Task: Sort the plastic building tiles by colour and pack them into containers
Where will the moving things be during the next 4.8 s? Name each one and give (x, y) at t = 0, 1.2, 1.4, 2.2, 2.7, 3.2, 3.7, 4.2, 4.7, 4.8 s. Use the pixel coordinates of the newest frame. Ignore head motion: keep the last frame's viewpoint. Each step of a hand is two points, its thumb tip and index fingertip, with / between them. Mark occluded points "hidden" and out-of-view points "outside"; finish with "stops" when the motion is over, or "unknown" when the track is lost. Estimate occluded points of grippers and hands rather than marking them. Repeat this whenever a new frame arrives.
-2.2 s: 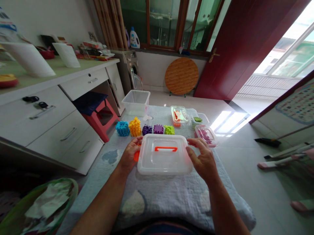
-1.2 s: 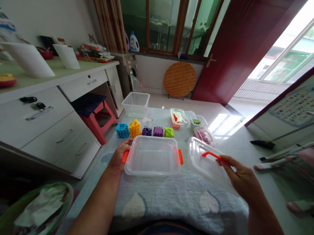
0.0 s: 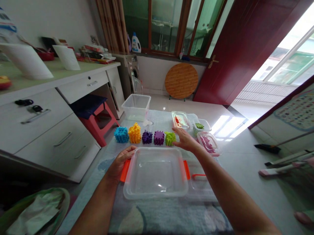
stack of lime green tiles: (170, 136) (170, 136) (168, 136) (153, 173) (146, 174) (142, 175) (144, 179) (145, 183) stops
left hand: (135, 153)/(137, 152) (135, 152)/(137, 151) (136, 151)/(137, 152) (136, 153)/(136, 151) (136, 153)/(136, 150) (131, 149)/(132, 148) (134, 151)/(134, 149) (137, 150)/(136, 149) (156, 143)/(157, 140) (165, 141)/(166, 139)
right hand: (173, 143)/(171, 130) (171, 141)/(169, 128) (167, 143)/(164, 131) (157, 183)/(152, 171) (149, 182)/(145, 171) (143, 185)/(141, 170) (150, 174)/(149, 168) (151, 175)/(148, 164) (190, 153)/(186, 150) (190, 152)/(186, 151)

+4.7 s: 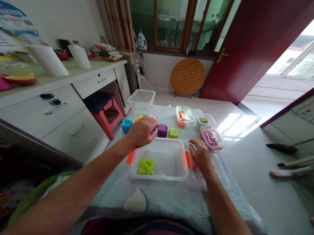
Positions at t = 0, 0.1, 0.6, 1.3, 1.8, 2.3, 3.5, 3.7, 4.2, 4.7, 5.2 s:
stack of lime green tiles with white window: (173, 134) (173, 134) (173, 134) (178, 132) (168, 140) (168, 161) (171, 164) (169, 161) (164, 157) (164, 157) (165, 160)
left hand: (158, 132)/(158, 129) (166, 131)/(167, 129) (174, 141)/(175, 135) (175, 139)/(178, 133) (163, 144)/(170, 136) (163, 167)/(168, 158) (167, 171)/(171, 160) (164, 165)/(168, 157) (152, 156)/(155, 155) (147, 163)/(150, 164) (166, 160)/(169, 163)
right hand: (191, 144)/(188, 142) (192, 144)/(188, 142) (201, 144)/(197, 144) (190, 154)/(189, 151) stops

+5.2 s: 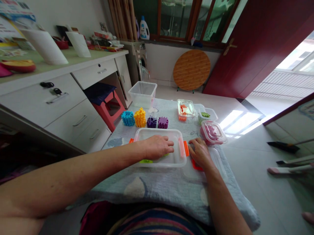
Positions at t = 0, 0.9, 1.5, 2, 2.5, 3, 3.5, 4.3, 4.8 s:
stack of lime green tiles with white window: (164, 152) hidden hidden hidden (147, 145) stops
left hand: (165, 152)/(168, 155) (164, 150)/(163, 153) (154, 150)/(154, 153) (155, 148)/(155, 150) (161, 124)/(167, 115) (162, 129)/(166, 122) (161, 132)/(166, 123) (163, 126)/(165, 118) (162, 131)/(165, 122)

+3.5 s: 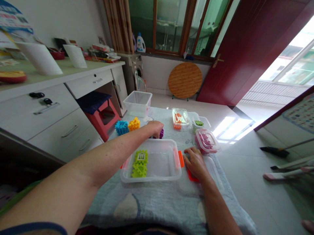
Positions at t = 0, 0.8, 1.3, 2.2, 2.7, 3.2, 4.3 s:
stack of solid purple tiles: (161, 132) (159, 129) (161, 132) (162, 163) (160, 170) (155, 171) (154, 172)
left hand: (156, 142)/(161, 132) (157, 136)/(159, 128) (157, 141)/(160, 131) (157, 173)/(161, 161) (155, 175)/(162, 164) (154, 172)/(158, 170) (163, 129)/(168, 128)

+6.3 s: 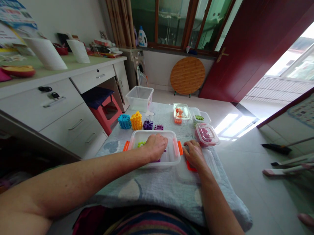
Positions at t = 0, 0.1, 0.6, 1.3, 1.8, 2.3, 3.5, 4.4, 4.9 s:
left hand: (161, 152)/(164, 145) (162, 151)/(164, 145) (167, 152)/(168, 145) (163, 152)/(167, 153) (161, 151)/(165, 153) (163, 153)/(165, 153) (151, 157)/(153, 158) (162, 151)/(166, 153) (163, 151)/(165, 152)

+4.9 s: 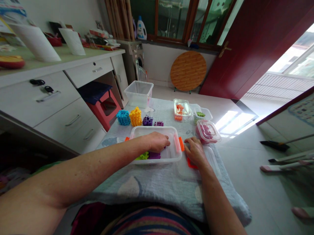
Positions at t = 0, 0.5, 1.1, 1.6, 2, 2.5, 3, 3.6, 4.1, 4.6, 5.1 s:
left hand: (163, 148)/(165, 149) (164, 147)/(164, 148) (164, 146)/(164, 147) (165, 147)/(167, 145) (156, 148)/(156, 148) (152, 152)/(154, 152) (152, 153)/(153, 153) (154, 141)/(155, 140) (158, 141)/(158, 144) (161, 141)/(162, 142) (165, 147)/(165, 147)

